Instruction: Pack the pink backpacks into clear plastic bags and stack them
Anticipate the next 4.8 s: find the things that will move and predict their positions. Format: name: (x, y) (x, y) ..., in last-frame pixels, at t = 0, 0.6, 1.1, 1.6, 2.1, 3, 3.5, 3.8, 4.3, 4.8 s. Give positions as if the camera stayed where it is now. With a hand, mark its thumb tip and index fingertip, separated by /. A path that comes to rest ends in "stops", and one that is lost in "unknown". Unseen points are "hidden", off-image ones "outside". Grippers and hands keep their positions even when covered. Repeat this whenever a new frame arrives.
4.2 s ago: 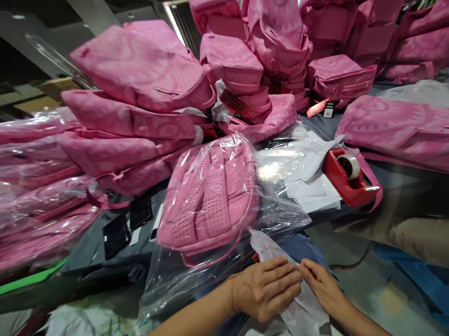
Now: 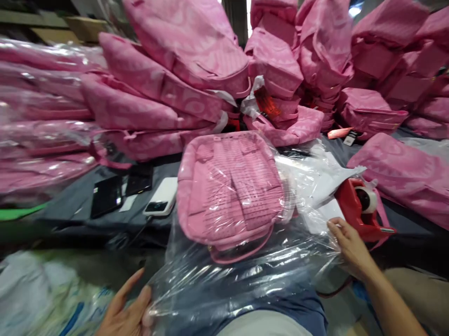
pink backpack: (230, 189) (230, 189) (230, 189) (229, 195) (232, 187) (221, 186) (224, 185) stops
clear plastic bag: (235, 222) (235, 207) (239, 203) (236, 205) (239, 193) (222, 191) (222, 190) (225, 192) (230, 192) (232, 192)
strip of clear tape: hidden hidden hidden hidden hidden hidden (386, 229) (344, 235) (244, 208) hidden
left hand: (153, 289)/(145, 277) (145, 290)/(147, 301) (157, 260)/(163, 255) (247, 255)/(235, 251) (235, 225)/(225, 235) (231, 223)/(223, 236) (232, 226)/(223, 237) (235, 226)/(223, 237) (236, 225)/(224, 232) (236, 226)/(226, 233)
right hand: (323, 221)/(324, 227) (334, 227)/(336, 232) (319, 206)/(313, 207) (323, 206)/(316, 209) (324, 199)/(316, 202) (398, 225)/(391, 232) (392, 224)/(396, 233) (347, 230)/(350, 247) (251, 213)/(257, 213) (252, 234)/(259, 217)

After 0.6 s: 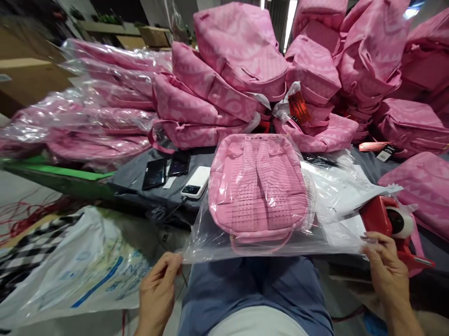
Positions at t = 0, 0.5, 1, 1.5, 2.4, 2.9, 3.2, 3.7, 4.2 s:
clear plastic bag: (260, 203) (263, 200) (263, 201) (267, 190) (253, 186) (254, 185) (258, 187) stops
strip of clear tape: hidden hidden hidden hidden hidden (425, 263) (371, 256) (270, 205) hidden
left hand: (180, 256)/(179, 266) (190, 234)/(192, 232) (268, 250)/(258, 243) (261, 218)/(251, 226) (257, 217)/(247, 227) (257, 219)/(246, 228) (261, 220)/(248, 227) stops
right hand: (360, 246)/(361, 252) (346, 219)/(337, 220) (351, 220)/(340, 223) (353, 214)/(341, 215) (443, 261)/(430, 268) (435, 259)/(438, 271) (376, 252)/(376, 272) (276, 211)/(282, 212) (272, 232)/(282, 217)

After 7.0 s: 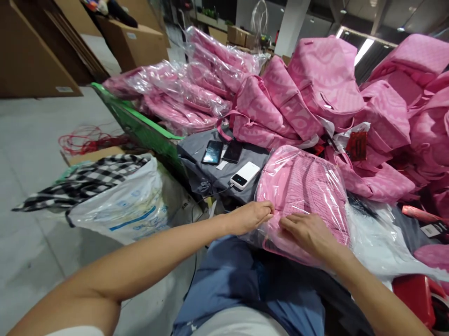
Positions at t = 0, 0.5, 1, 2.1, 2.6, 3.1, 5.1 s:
pink backpack: (303, 201) (301, 198) (302, 198) (304, 210) (333, 186) outside hidden
clear plastic bag: (304, 205) (303, 202) (304, 203) (305, 212) (335, 186) outside hidden
pink backpack: (325, 79) (325, 79) (325, 79) (325, 79) (325, 79) (325, 79) (303, 221)
left hand: (274, 216)/(271, 223) (271, 216)/(271, 222) (269, 215)/(270, 221) (266, 191)/(262, 196) (302, 212)/(293, 174) (297, 64)/(305, 67) (266, 174)/(266, 172)
right hand: (280, 229)/(286, 233) (277, 218)/(282, 210) (275, 245)/(271, 221) unknown

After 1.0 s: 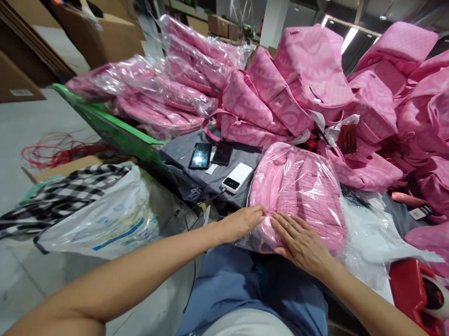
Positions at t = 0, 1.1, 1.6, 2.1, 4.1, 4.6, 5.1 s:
pink backpack: (298, 198) (300, 209) (329, 186) outside hidden hidden hidden
clear plastic bag: (300, 203) (301, 211) (331, 185) outside hidden hidden hidden
pink backpack: (312, 72) (312, 72) (312, 72) (312, 72) (300, 222) (294, 209) (292, 198)
left hand: (266, 219)/(267, 223) (261, 193)/(257, 198) (299, 217)/(287, 175) (284, 55)/(293, 57) (259, 175)/(259, 172) (270, 146)/(265, 143) (256, 143)/(252, 145)

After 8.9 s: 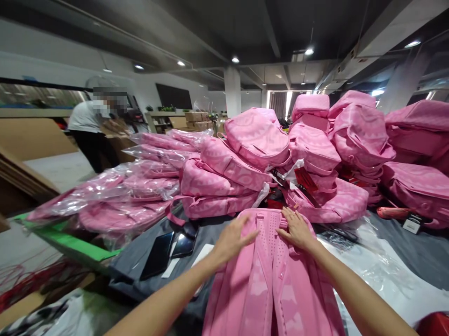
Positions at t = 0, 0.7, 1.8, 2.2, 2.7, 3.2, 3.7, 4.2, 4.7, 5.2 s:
pink backpack: (270, 285) (285, 317) (278, 291) (278, 280) (275, 286) (276, 288) (274, 293) (271, 281) stops
left hand: (259, 237)/(253, 227) (269, 255)/(269, 239) (287, 265)/(284, 238) stops
right hand: (277, 229)/(278, 212) (297, 252)/(293, 246) (297, 237)/(293, 225) (258, 224)/(251, 217) (250, 231)/(241, 224) (241, 222)/(242, 218) (283, 230)/(286, 218) (285, 228)/(284, 220) (267, 302)/(271, 303) (280, 267)/(281, 276)

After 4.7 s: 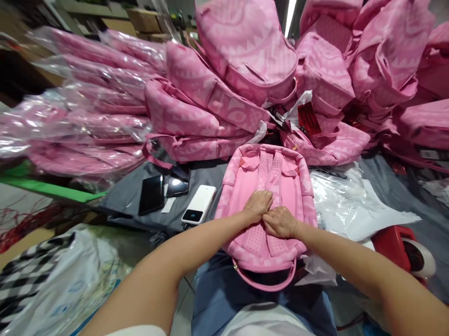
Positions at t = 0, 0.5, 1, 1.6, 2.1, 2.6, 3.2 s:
pink backpack: (267, 210) (268, 211) (273, 235) (268, 227) stops
clear plastic bag with black print: (335, 194) (335, 194) (335, 194) (349, 193) (336, 165) (330, 197) (344, 220)
left hand: (270, 200)/(270, 203) (277, 238)/(274, 213) (290, 270)/(277, 233) (270, 196)/(267, 180) (271, 196)/(278, 185) (272, 182)/(290, 195) (298, 224)/(292, 226)
right hand: (263, 224)/(266, 225) (275, 201)/(275, 207) (274, 189)/(271, 179) (305, 181)/(304, 179) (352, 147)/(350, 151) (341, 246)/(332, 251) (338, 254)/(339, 237)

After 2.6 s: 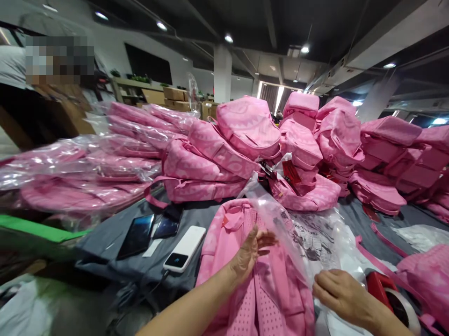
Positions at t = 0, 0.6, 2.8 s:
clear plastic bag with black print: (305, 238) (318, 259) (317, 252)
left hand: (259, 224)/(275, 237) (282, 267)/(276, 270) (268, 216)/(261, 220)
right hand: (317, 287)/(312, 295) (317, 299)/(317, 279) unknown

